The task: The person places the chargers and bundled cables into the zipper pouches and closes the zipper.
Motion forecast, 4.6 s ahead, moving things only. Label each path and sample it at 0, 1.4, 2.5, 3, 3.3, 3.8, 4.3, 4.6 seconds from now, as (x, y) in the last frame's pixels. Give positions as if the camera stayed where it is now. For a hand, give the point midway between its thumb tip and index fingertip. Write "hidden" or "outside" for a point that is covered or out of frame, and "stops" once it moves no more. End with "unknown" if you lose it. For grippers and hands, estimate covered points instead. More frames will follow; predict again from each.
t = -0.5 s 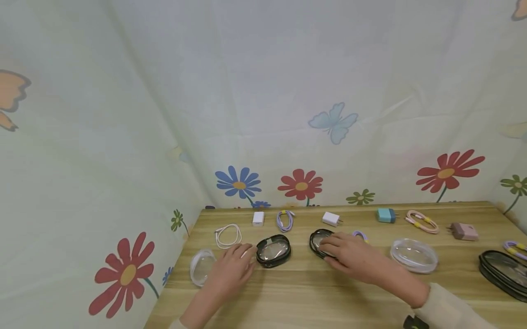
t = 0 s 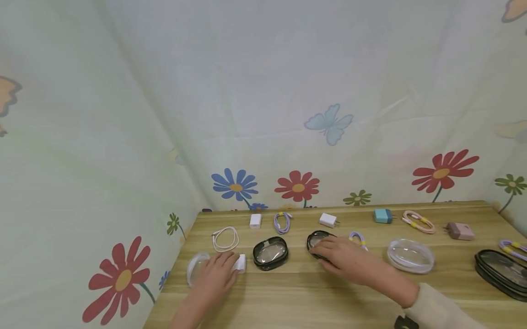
clear zipper pouch with white trim: (198, 270) (205, 270) (214, 268) (214, 270) stops
left hand: (234, 259) (208, 264) (213, 262) (215, 268) (213, 268) (216, 259) (214, 273) (211, 273)
right hand: (308, 253) (282, 253) (258, 256) (244, 250) (241, 248) (240, 247) (230, 243) (228, 243)

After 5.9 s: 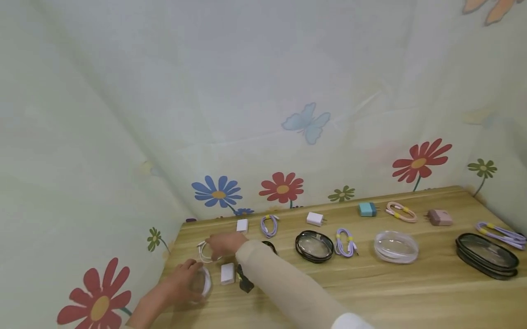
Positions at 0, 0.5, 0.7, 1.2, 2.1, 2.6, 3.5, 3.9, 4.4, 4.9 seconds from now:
coiled white cable: (208, 250) (210, 251) (212, 254) (210, 253) (209, 251) (205, 251) (204, 273) (202, 281) stops
left hand: (201, 278) (200, 277) (200, 277) (199, 278) (199, 273) (196, 273) (193, 272) stops
right hand: (208, 248) (222, 254) (218, 252) (210, 256) (215, 251) (212, 253) (212, 262) (200, 265) unknown

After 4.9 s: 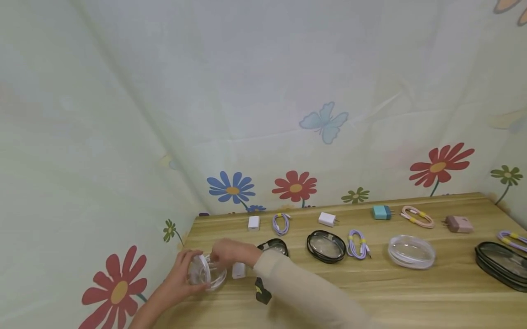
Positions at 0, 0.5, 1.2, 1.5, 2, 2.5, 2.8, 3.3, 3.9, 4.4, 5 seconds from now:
right hand: (216, 266) (213, 270) (216, 269) (213, 265) (212, 254) (210, 250) (211, 256) (207, 258) (216, 262) (233, 267) (234, 267)

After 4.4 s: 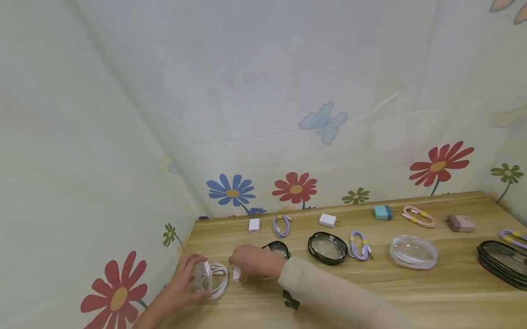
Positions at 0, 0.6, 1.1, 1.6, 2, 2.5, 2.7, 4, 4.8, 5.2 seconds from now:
white charger: (238, 273) (237, 273) (232, 271) (222, 270) (216, 278) (215, 275) (216, 276) (219, 278) (215, 279) (219, 275)
left hand: (208, 272) (208, 273) (210, 272) (209, 271) (208, 271) (207, 270) (207, 270) (226, 273) (219, 267) (215, 268)
right hand: (234, 271) (235, 271) (234, 268) (219, 268) (215, 275) (211, 275) (212, 275) (241, 255) (231, 257) (230, 259)

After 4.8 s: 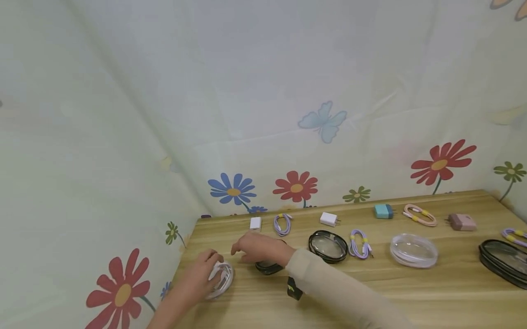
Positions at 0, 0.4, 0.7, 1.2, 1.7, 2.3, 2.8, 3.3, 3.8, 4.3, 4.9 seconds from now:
clear zipper pouch with white trim: (218, 280) (221, 277) (222, 278) (222, 279) (222, 276) (219, 277) (223, 274) (226, 272) stops
white charger: (216, 276) (220, 272) (221, 276) (221, 275) (221, 273) (220, 275) (224, 272) (228, 270) (228, 271) (228, 277) (228, 276)
left hand: (220, 265) (217, 266) (224, 274) (216, 271) (221, 271) (214, 282) (221, 274) (226, 268) (226, 270) (232, 274) (232, 273)
right hand: (232, 255) (231, 257) (232, 258) (232, 260) (234, 274) (227, 267) (230, 263) (236, 268) (240, 262) (241, 258) (242, 256)

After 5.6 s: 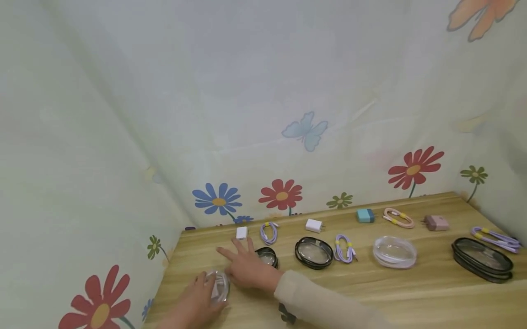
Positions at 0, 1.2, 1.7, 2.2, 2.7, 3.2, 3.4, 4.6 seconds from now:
clear zipper pouch with white trim: (216, 287) (216, 278) (214, 278) (213, 276) (211, 277) (206, 277) (201, 275) (196, 277)
coiled white cable: (220, 289) (219, 278) hidden hidden hidden hidden hidden (193, 278)
white charger: (216, 289) (216, 275) hidden hidden hidden hidden hidden (198, 277)
left hand: (218, 284) (214, 283) (214, 280) (215, 274) (216, 274) (206, 274) (203, 273) (262, 263)
right hand: (225, 273) (229, 272) (225, 265) (226, 265) (223, 273) (230, 266) (242, 258) (282, 245)

